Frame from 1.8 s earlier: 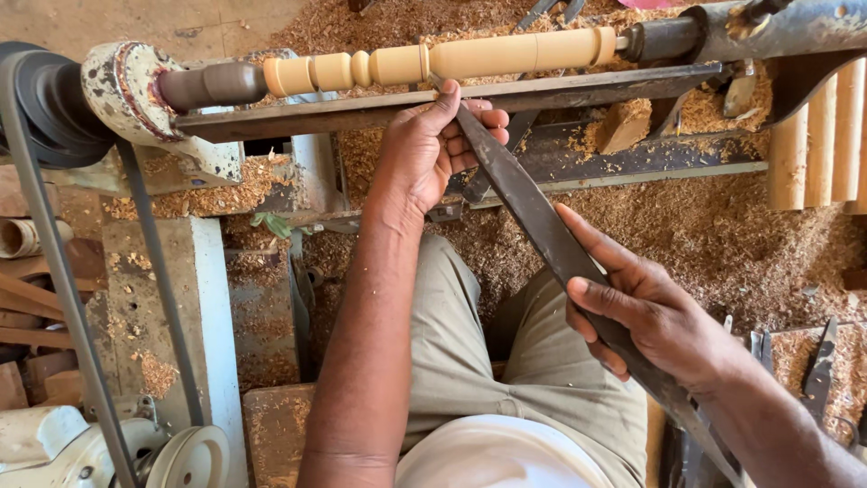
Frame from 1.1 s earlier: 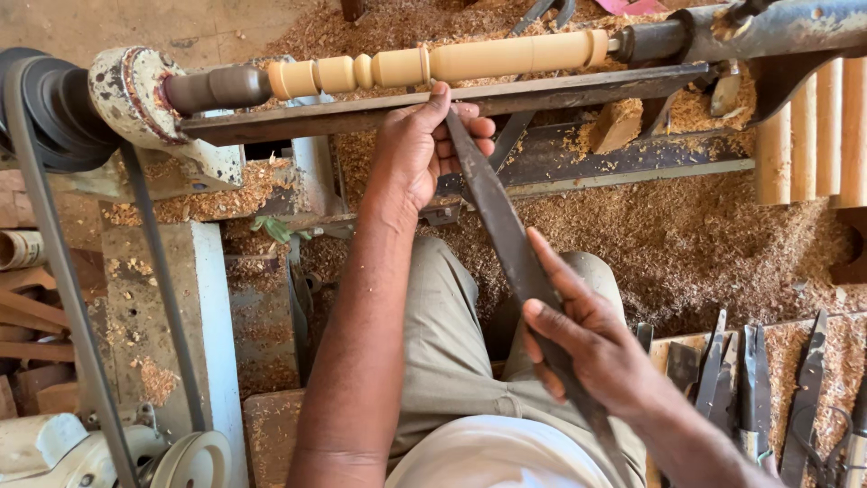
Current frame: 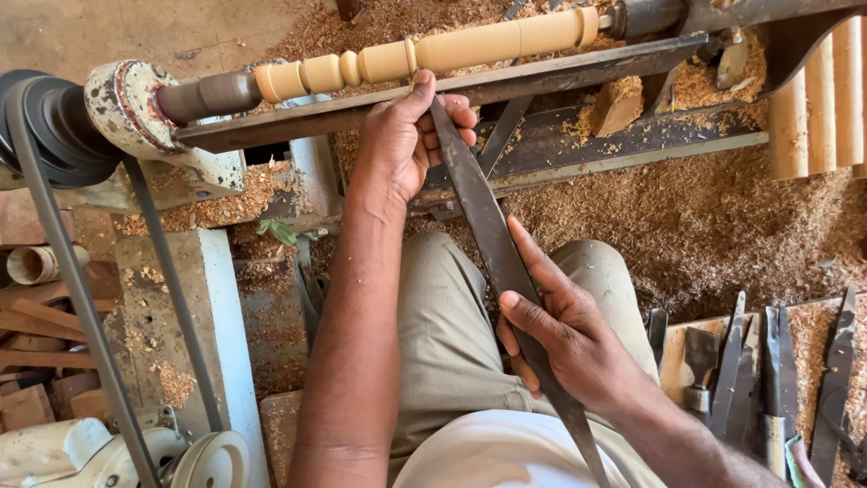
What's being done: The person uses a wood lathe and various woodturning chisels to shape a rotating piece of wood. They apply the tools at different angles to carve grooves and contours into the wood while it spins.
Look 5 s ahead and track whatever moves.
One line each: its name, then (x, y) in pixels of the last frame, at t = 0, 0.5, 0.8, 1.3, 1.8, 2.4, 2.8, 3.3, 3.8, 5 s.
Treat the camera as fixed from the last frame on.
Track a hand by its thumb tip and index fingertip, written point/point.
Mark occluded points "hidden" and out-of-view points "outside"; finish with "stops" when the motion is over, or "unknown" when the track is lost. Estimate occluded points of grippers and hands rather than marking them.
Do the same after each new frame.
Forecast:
long dark pointed turning chisel: (508, 271) (568, 256) (579, 243) (505, 268) (510, 267) (558, 246) (509, 275) (501, 270) (556, 257) (520, 240)
left hand: (424, 75)/(458, 101) (417, 78)/(451, 99) (410, 75)/(451, 94) (416, 70)/(451, 97) (412, 73)/(449, 98) (413, 78)/(450, 99) (433, 74)/(469, 94) (434, 71)/(466, 93) (432, 78)/(461, 95) (403, 80)/(429, 98)
right hand: (506, 301)/(512, 224) (574, 273)/(552, 205) (583, 254)/(557, 187) (506, 295)/(511, 218) (511, 292)/(510, 213) (568, 264)/(549, 196) (507, 301)/(518, 226) (497, 297)/(511, 224) (553, 270)/(547, 202) (528, 254)/(519, 197)

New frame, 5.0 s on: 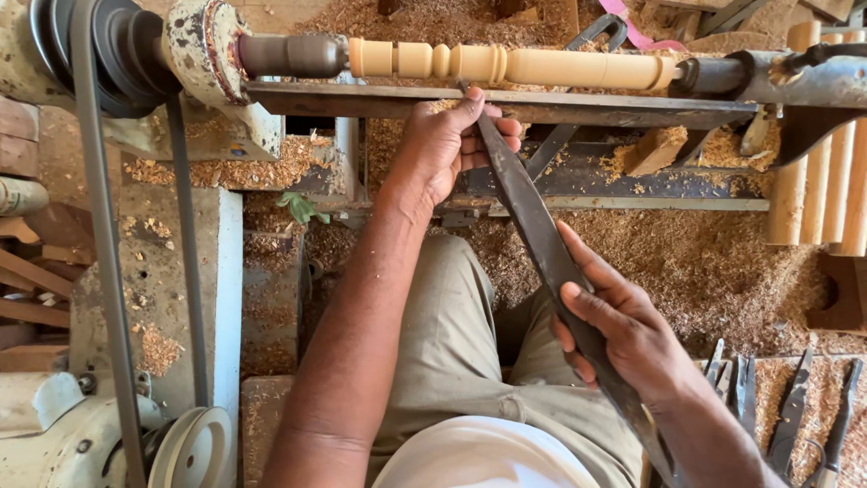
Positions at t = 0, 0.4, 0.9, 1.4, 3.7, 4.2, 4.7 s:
long dark pointed turning chisel: (558, 271) (568, 268) (510, 275) (510, 276) (635, 450) (657, 439) (657, 439)
shorter flat chisel with narrow tip: hidden hidden hidden hidden (736, 468) (747, 467) (717, 456)
right hand: (571, 288)/(564, 229) (581, 284)/(572, 224) (515, 295)/(524, 233) (509, 302)/(524, 238) (605, 474)/(611, 484) (721, 467)/(727, 471) (705, 459)/(723, 465)

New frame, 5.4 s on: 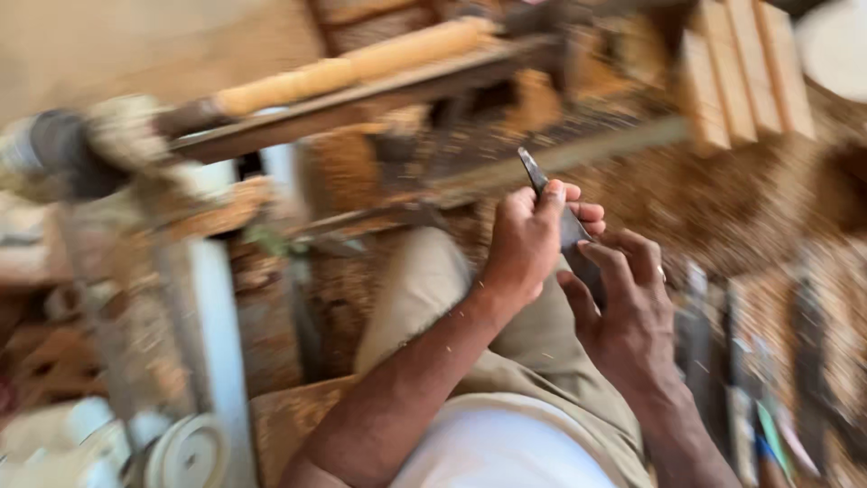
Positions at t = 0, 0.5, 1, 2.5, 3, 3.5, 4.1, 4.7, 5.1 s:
shorter flat chisel with narrow tip: (573, 237) (405, 187) (401, 186) (425, 191) (390, 195) (418, 186) (387, 199) (387, 203) (399, 196)
left hand: (565, 180)/(579, 191) (371, 99)/(400, 103) (379, 88)/(409, 101) (373, 96)/(409, 111) (395, 96)/(416, 119) (382, 101)/(408, 114) stops
right hand: (573, 273)/(588, 250) (401, 210)/(411, 162) (394, 212)/(413, 168) (424, 203)/(425, 166) (377, 218)/(403, 180) (411, 200)/(420, 163) (375, 219)/(398, 179) (373, 222)/(396, 184) (391, 214)/(407, 177)

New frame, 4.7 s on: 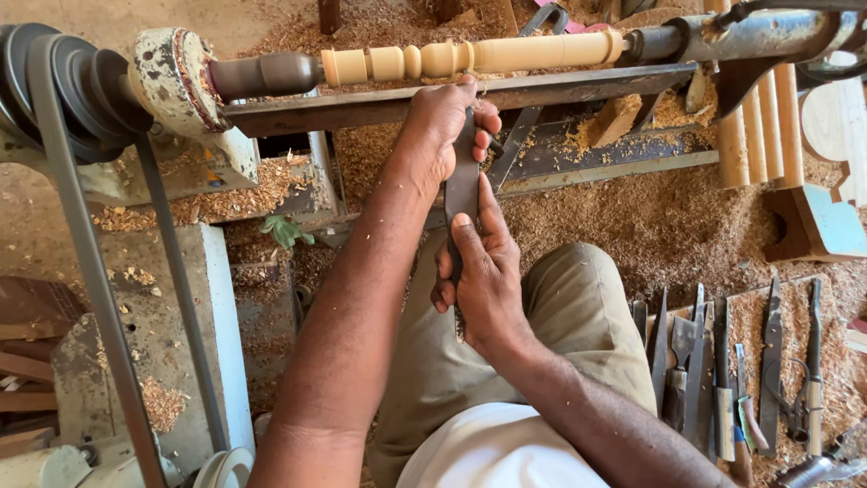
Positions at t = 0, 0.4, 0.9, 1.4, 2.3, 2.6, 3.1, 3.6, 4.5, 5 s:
shorter flat chisel with narrow tip: (462, 192) (475, 187) (502, 181) (454, 173) (491, 182) (465, 173) (517, 177) (488, 184) (492, 182) (493, 190)
left hand: (471, 76)/(488, 100) (465, 73)/(485, 96) (448, 65)/(482, 89) (462, 56)/(478, 75) (455, 58)/(486, 85) (469, 55)/(486, 82) (466, 62)/(496, 86) (469, 64)/(497, 96) (481, 65)/(506, 95) (474, 75)/(500, 103)
right hand: (461, 218)/(480, 175) (483, 212)/(494, 169) (517, 202)/(512, 157) (453, 201)/(477, 154) (504, 206)/(506, 158) (468, 208)/(489, 162) (535, 200)/(527, 153) (499, 217)/(507, 169) (495, 219)/(509, 169) (503, 226)/(512, 176)

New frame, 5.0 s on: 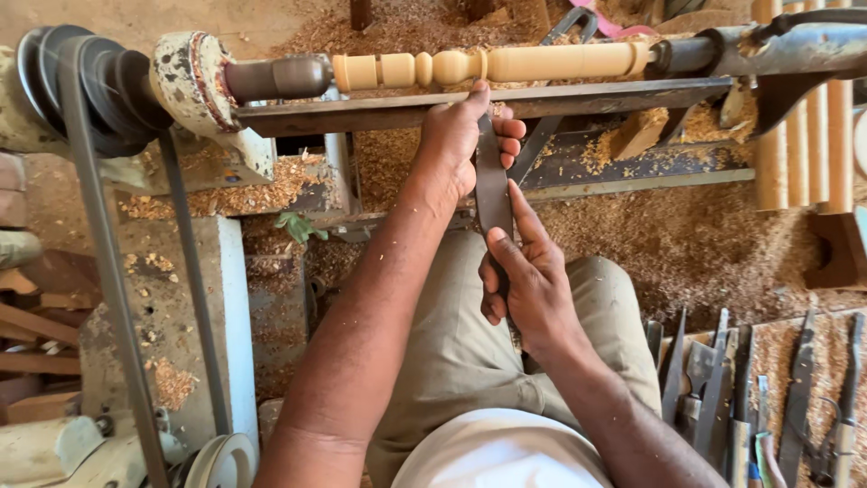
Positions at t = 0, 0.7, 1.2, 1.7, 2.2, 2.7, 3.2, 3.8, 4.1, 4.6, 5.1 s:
shorter flat chisel with narrow tip: (493, 198) (543, 173) (500, 193) (484, 197) (518, 184) (476, 197) (499, 199) (457, 205) (450, 203) (501, 200) (528, 186)
left hand: (479, 83)/(505, 111) (456, 92)/(487, 104) (441, 90)/(472, 113) (449, 88)/(474, 111) (447, 85)/(480, 107) (455, 84)/(474, 105) (462, 91)/(485, 112) (463, 91)/(478, 112) (461, 94)/(473, 114) (460, 96)/(482, 122) (443, 106)/(467, 129)
right hand: (497, 236)/(512, 185) (566, 195)/(547, 156) (518, 220)/(511, 172) (497, 229)/(502, 179) (536, 202)/(519, 161) (485, 232)/(494, 181) (507, 229)/(509, 180) (453, 239)/(477, 189) (441, 242)/(468, 194) (512, 229)/(507, 183) (544, 208)/(522, 165)

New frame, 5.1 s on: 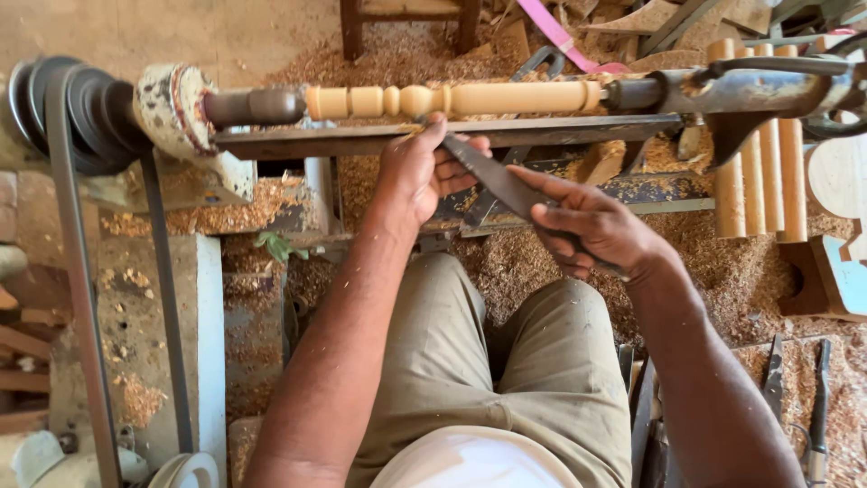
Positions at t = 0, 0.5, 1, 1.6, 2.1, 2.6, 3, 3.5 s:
shorter flat chisel with narrow tip: (518, 194) (601, 326) (707, 387) (630, 299) (513, 204) (521, 189) stops
left hand: (437, 117)/(460, 139) (425, 98)/(416, 89) (416, 54)/(423, 33) (566, 219)/(598, 234) (458, 129)/(493, 130) (437, 110)/(474, 129) stops
right hand: (533, 214)/(512, 174) (609, 362)/(609, 311) (711, 408)/(703, 377) (611, 303)/(628, 297) (539, 231)/(517, 193) (542, 191)/(517, 168) stops

